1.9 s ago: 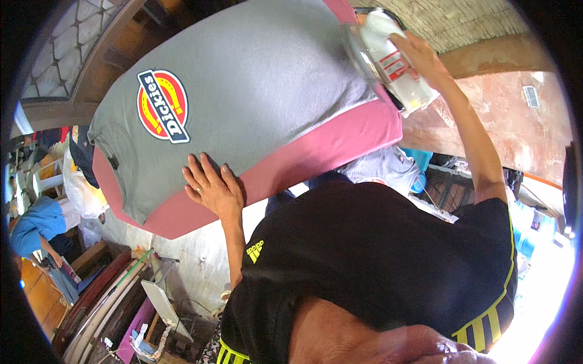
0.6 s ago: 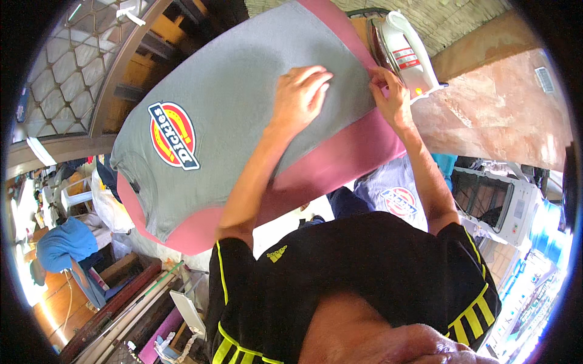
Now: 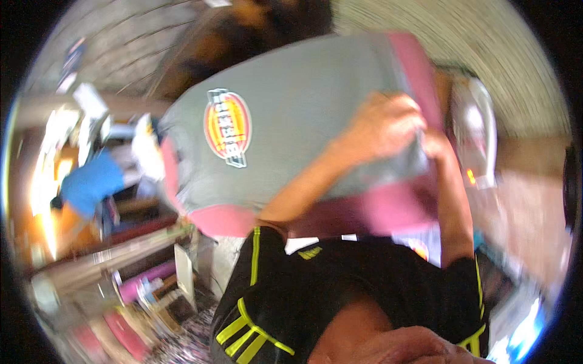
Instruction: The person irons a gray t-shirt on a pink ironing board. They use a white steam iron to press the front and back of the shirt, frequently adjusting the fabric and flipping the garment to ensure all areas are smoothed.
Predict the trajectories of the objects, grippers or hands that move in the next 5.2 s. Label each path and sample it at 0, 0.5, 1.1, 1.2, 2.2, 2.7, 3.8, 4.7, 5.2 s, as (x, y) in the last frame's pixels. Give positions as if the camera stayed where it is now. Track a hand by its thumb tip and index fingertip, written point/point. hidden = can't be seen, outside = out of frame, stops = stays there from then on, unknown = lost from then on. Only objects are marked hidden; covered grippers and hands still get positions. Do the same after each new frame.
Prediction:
gray sleeveless Dickies shirt: (287, 123) (299, 110) (288, 127) (287, 125) (315, 166) (305, 165) (303, 169) (307, 167) (323, 175)
left hand: (413, 132)/(418, 127) (346, 163)/(333, 137) (204, 193)/(192, 190) (201, 191)/(187, 190) (204, 229)/(200, 230) (185, 154)/(172, 154) (180, 148)/(179, 146) (271, 118)/(261, 93) (411, 104)/(407, 69)
right hand: (399, 144)/(394, 135) (427, 141)/(426, 129) (438, 171)/(429, 149) (439, 170)/(429, 148) (439, 245)/(439, 234) (413, 60)/(414, 44) (244, 98)/(248, 91) (409, 51)/(413, 49) (474, 119)/(490, 106)

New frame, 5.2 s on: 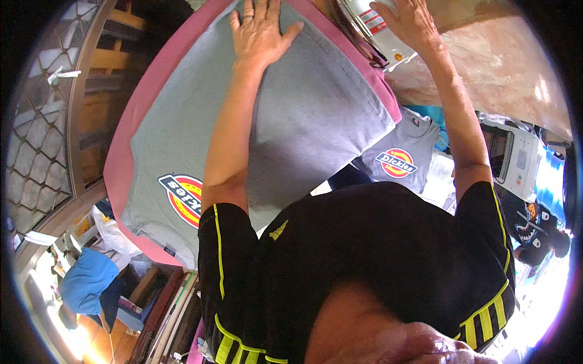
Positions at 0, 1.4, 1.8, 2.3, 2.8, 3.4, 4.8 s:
gray sleeveless Dickies shirt: (255, 146) (249, 144) (241, 149) (236, 148) stops
white steam iron: (375, 27) (349, 70) (330, 60) (314, 23) (307, 14) outside (240, 9)
left hand: (298, 27)/outside (259, 5)/outside (255, 5)/outside (222, 57)/(194, 45) (226, 51)/(199, 38) (215, 56)/(199, 39) (136, 137)/(130, 136)
right hand: (373, 3)/outside (335, 30)/(339, 8) (328, 32)/(329, 12) outside outside outside (238, 3)/outside

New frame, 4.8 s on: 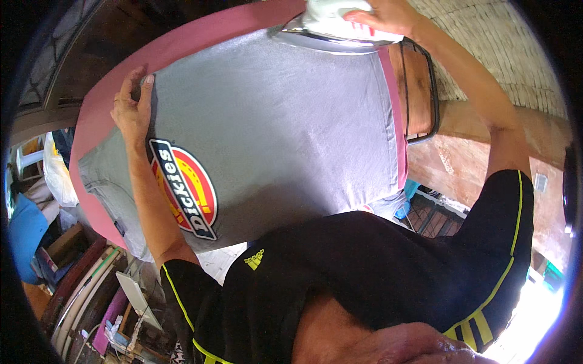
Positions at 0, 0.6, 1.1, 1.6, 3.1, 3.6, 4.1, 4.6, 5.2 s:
gray sleeveless Dickies shirt: (251, 146) (239, 153) (234, 156) (233, 155) (235, 161) stops
white steam iron: (339, 25) (268, 46) (222, 63) (212, 64) (299, 172) (303, 193) (292, 188) (369, 124) (355, 112)
left hand: (147, 76)/(140, 71) (149, 75)/(144, 73) (144, 76)/(143, 74) (146, 72)/(145, 71) (200, 178)/(168, 167) (199, 179)/(170, 164) (194, 184)/(162, 169) (195, 184)/(161, 171) (201, 186)/(169, 174)
right hand: (348, 22)/(343, 4) (256, 36)/(266, 16) (184, 52)/(209, 31) (168, 48)/(198, 28) (285, 175)/(296, 149) (293, 198)/(300, 169) (281, 196)/(288, 161) (356, 111)/(367, 89) (355, 96)/(360, 72)

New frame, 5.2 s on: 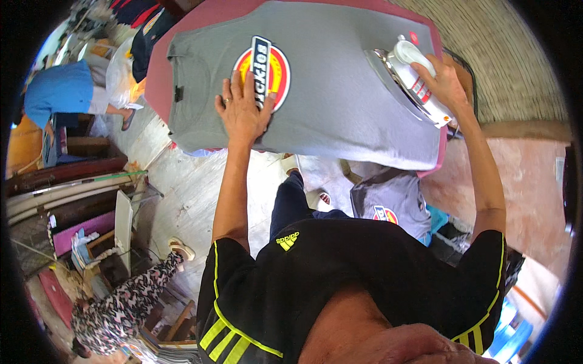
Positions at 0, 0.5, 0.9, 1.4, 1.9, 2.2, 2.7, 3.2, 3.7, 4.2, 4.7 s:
white steam iron: (412, 82) (302, 5) (243, 14) (203, 30) (205, 33) (207, 31) (223, 23) (209, 31) (193, 53) (257, 1) (304, 8)
left hand: (271, 94)/(249, 73) (191, 37)/(177, 42) (188, 32)/(184, 33) (176, 54)/(168, 54) (172, 56)/(166, 56) (173, 56)/(166, 55) (171, 55)/(166, 54) (179, 56)/(176, 54) (265, 90)/(253, 75) (353, 63)/(340, 35) (352, 103)/(353, 94)
right hand: (413, 64)/(419, 56) outside (234, 10)/outside (177, 26)/(193, 14) (175, 28)/(192, 15) (178, 27)/(194, 14) (206, 20)/(217, 8) (183, 33)/(194, 21) (190, 54)/(198, 38) outside outside

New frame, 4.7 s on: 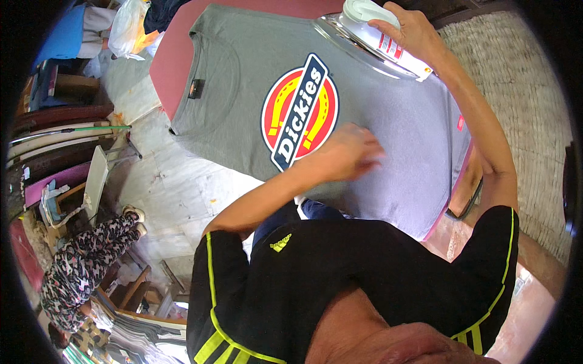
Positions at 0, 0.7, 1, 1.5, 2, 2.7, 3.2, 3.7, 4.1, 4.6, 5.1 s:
gray sleeveless Dickies shirt: (342, 118) (342, 118) (342, 118) (342, 118) (342, 118) (342, 118) (342, 118) (337, 129) (337, 125) (337, 122) (380, 142)
white steam iron: (375, 41) (244, 27) (244, 34) (241, 34) (237, 23) (478, 140) (475, 191) (473, 180) (473, 194) stops
left hand: (376, 167)/(381, 157) (332, 141)/(333, 121) (332, 137)/(333, 118) (332, 135)/(332, 120) (331, 136)/(333, 119) (417, 181)/(436, 166) (366, 242)/(370, 238) (320, 203)/(319, 200) (336, 217)/(333, 205) (265, 220)/(277, 163) unknown
right hand: (373, 28)/(385, 19) (216, 8)/outside (201, 4)/outside (202, 2)/outside outside (489, 60)/(488, 75) (491, 161)/(492, 164) (487, 161)/(492, 163) (453, 100)/(467, 85) (487, 137)/(481, 121) unknown

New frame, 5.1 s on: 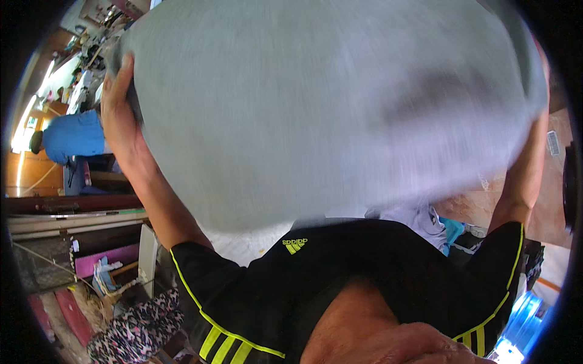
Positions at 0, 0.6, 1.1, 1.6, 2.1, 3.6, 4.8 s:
gray sleeveless Dickies shirt: (319, 100) (350, 23) (340, 146) (334, 163) (337, 134) (336, 116) (338, 127)
left hand: (133, 57)/(134, 48) outside (257, 177)/(260, 165) (247, 185)/(239, 175) (252, 147)/(247, 142) (384, 88)/(382, 67) (401, 131)/(398, 96)

